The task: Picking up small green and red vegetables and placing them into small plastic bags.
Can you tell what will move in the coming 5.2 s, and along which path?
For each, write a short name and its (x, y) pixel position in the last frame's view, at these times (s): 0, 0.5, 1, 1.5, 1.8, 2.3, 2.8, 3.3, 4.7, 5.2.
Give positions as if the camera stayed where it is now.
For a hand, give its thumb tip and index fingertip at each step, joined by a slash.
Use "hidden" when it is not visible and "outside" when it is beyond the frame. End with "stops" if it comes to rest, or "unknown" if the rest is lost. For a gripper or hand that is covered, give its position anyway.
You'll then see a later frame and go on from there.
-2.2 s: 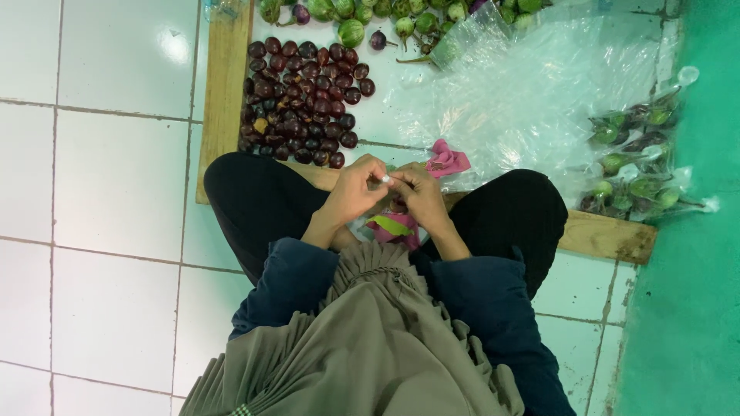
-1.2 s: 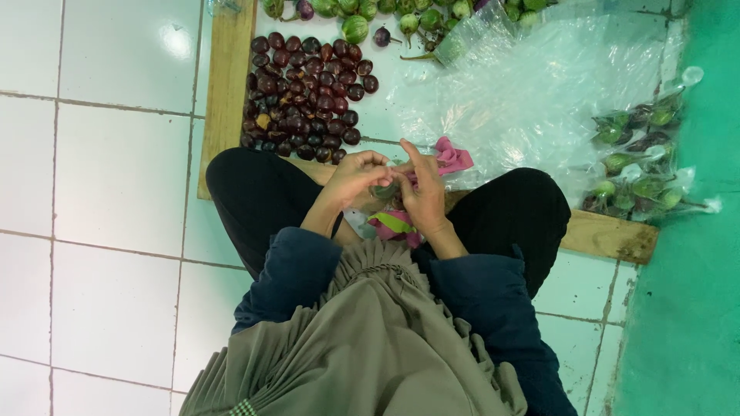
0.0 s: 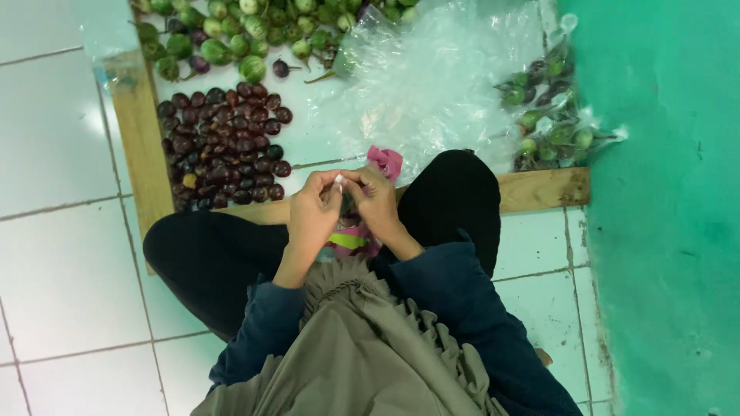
knotted plastic bag of vegetables: (347, 206) (501, 130) (536, 137) (530, 135) stops
pink patterned cloth: (355, 235) (355, 235) (355, 235) (355, 235) (357, 206) (341, 207) (345, 207) (300, 189) (333, 207) (318, 179)
left hand: (340, 187)/(340, 179) (496, 152)/(525, 93) (525, 160)/(538, 134) (391, 148)/(402, 129) (303, 183)/(305, 167) (291, 125)/(289, 114) (299, 130)/(298, 122) (313, 190)/(312, 183) (321, 191)/(320, 178) (312, 187)/(312, 175)
right hand: (341, 180)/(339, 172) (510, 102)/(510, 96) (560, 113)/(561, 105) (475, 108)/(471, 96) (361, 169)/(368, 160) (342, 198)/(338, 164) (340, 182)/(341, 177) (295, 199)/(283, 181) (305, 174)/(300, 160) (304, 192)/(297, 170)

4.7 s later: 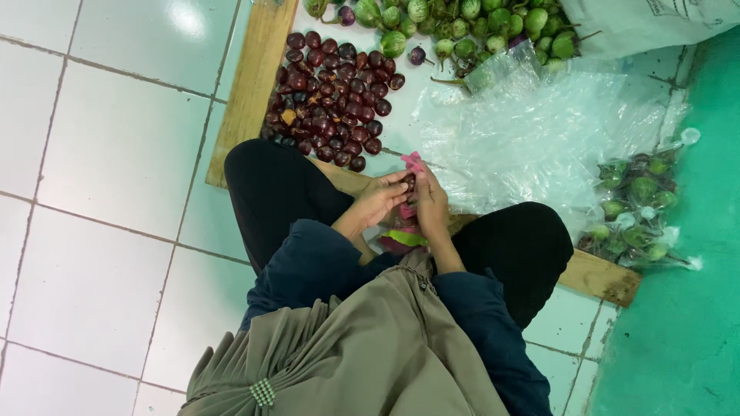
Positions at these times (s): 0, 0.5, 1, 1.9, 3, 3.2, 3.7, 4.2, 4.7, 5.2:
pink patterned cloth: (409, 203) (406, 171) (397, 177) (412, 225) (418, 217) stops
dark red round vegetable: (408, 181) (400, 173) (406, 182) (418, 197) (531, 155) (529, 155) (537, 161) (476, 173) (450, 174) (426, 175)
small clear plastic bag: hidden hidden hidden hidden (532, 93) (530, 104) (487, 134) (445, 170) (438, 180) (453, 150)
left hand: (412, 185)/(410, 171) (397, 176)/(401, 165) (407, 177)/(411, 170) (419, 195)/(423, 190) (540, 99)/(533, 81) (532, 102)/(530, 100) (479, 118)/(478, 112) (430, 164)/(434, 156) (428, 175)/(429, 170) (401, 127)/(406, 123)
right hand: (419, 164)/(415, 149) (403, 179)/(407, 156) (393, 190)/(402, 165) (431, 189)/(428, 184) (536, 153)/(544, 145) (535, 152)/(543, 144) (541, 165)/(558, 151) (468, 181)/(489, 164) (462, 189)/(457, 181) (492, 139)/(492, 131)

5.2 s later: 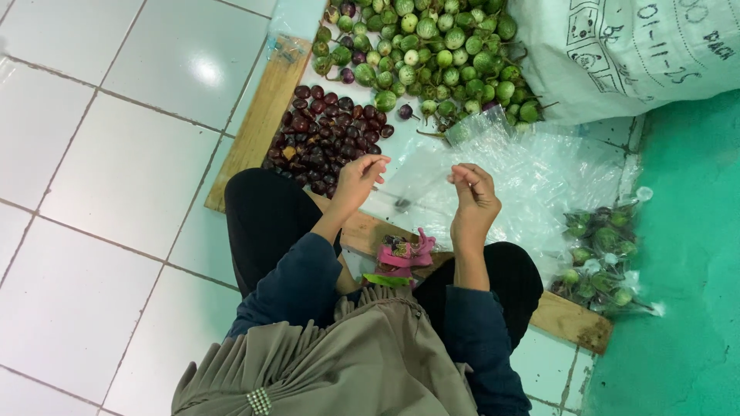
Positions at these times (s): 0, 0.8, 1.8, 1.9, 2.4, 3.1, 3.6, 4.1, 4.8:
pink patterned cloth: (404, 254) (388, 263) (399, 249) (408, 247) (396, 225) (392, 219) (395, 221) (392, 230) (397, 237)
small clear plastic bag: (425, 185) (442, 176) stops
dark red round vegetable: hidden hidden (372, 195) (375, 200) hidden hidden hidden hidden (391, 221)
left hand: (381, 163)/(386, 161) (390, 143)/(390, 141) (368, 190)/(375, 183) (371, 196)/(378, 187) (399, 233)/(402, 224) (399, 232)/(402, 222) (391, 230)/(395, 209) (387, 226)/(393, 215) (391, 223)/(392, 218)
right hand: (457, 174)/(456, 167) (392, 251)/(391, 225) (412, 227)/(419, 231) (420, 218)/(423, 224) (402, 211)/(404, 205) (397, 214)/(399, 197) (389, 219)/(397, 202) (382, 226)/(394, 209) (401, 221)/(403, 208)

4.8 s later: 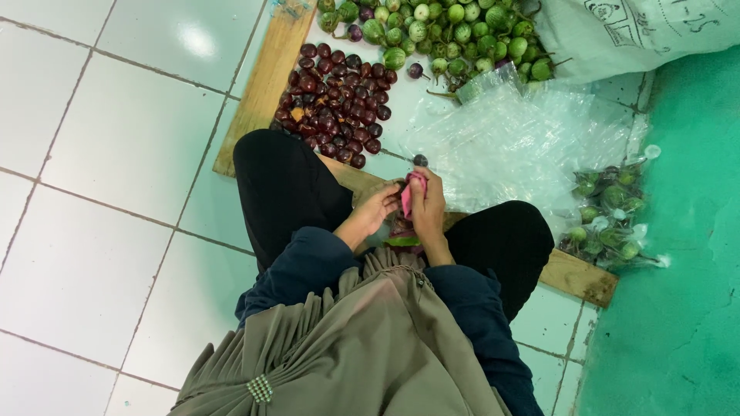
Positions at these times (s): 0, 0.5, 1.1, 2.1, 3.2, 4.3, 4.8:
pink patterned cloth: (409, 199) (408, 193) (414, 188) (422, 211) (425, 218) stops
small clear plastic bag: (451, 139) (451, 139) (451, 139) (451, 139) (429, 160) (414, 169) (412, 170)
dark red round vegetable: (400, 186) (400, 188) (400, 190) (391, 174) (412, 148) (409, 169) (407, 174)
left hand: (401, 187)/(401, 183) (397, 182)/(404, 182) (396, 184)/(407, 182) (395, 170)/(394, 159) (417, 149)/(414, 128) (414, 172)/(416, 153) (406, 170)/(412, 153)
right hand: (415, 180)/(417, 167) (403, 180)/(414, 166) (416, 174)/(420, 162) (426, 184)/(427, 181) (438, 144)/(446, 118) (423, 157)/(443, 129) (424, 164)/(438, 129)

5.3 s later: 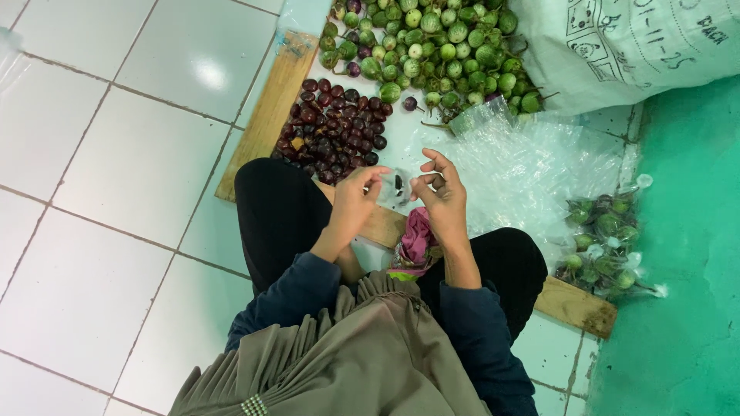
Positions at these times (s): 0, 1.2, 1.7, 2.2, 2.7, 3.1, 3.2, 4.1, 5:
pink patterned cloth: (415, 243) (399, 222) (398, 213) (388, 220) (410, 199) (404, 212) (407, 213) (398, 239) (399, 219)
small clear plastic bag: (395, 190) (342, 135) stops
dark red round vegetable: (398, 185) hidden hidden (373, 185) stops
small green eggplant: hidden hidden hidden (424, 115) (407, 166) (392, 212) (392, 213) (383, 227) (379, 231)
left hand: (378, 184)/(388, 170) (420, 110)/(429, 103) (425, 110)/(438, 98) (428, 120)/(427, 116) (404, 191)/(401, 191) (406, 214)/(409, 204) (409, 223)/(413, 210) (390, 233)/(384, 217) (380, 238)/(380, 219)
right hand: (414, 181)/(426, 153) (402, 233)/(393, 211) (404, 212)/(401, 214) (393, 225)/(385, 217) (400, 196)/(400, 177) (402, 205)/(402, 185) (406, 207)/(404, 187) (422, 215)/(415, 203) (395, 209)/(407, 204)

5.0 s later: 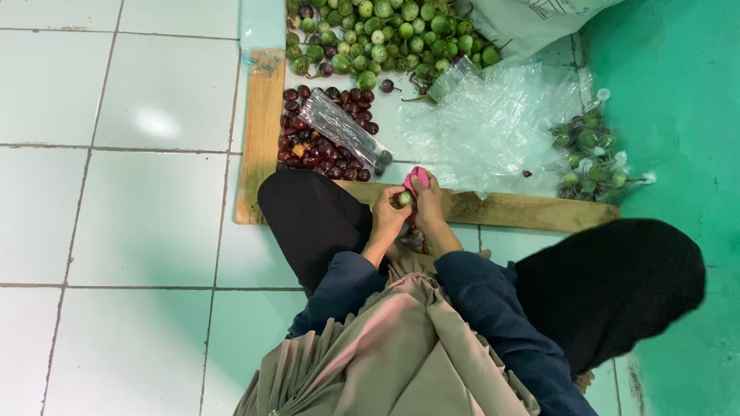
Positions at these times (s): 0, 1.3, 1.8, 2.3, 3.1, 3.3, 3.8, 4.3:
pink patterned cloth: (417, 183) (407, 150) (428, 64) (425, 73) (469, 124) (461, 129) (422, 174) (414, 177)
small green eggplant: (404, 199) (394, 163) (405, 94) (414, 96) (434, 91) (427, 107) (411, 143) (401, 143)
left hand: (408, 204)/(401, 188) (405, 168)/(390, 140) (414, 98)/(410, 77) (418, 99)/(426, 86) (437, 79)/(425, 84) (450, 98)/(441, 107) (421, 143)/(407, 136) (416, 145)/(398, 129)
right hand: (410, 176)/(418, 169) (398, 145)/(410, 128) (423, 45)/(427, 28) (421, 57)/(421, 58) (473, 74)/(472, 73) (460, 105)/(465, 93) (407, 152)/(406, 156) (407, 133)/(400, 138)

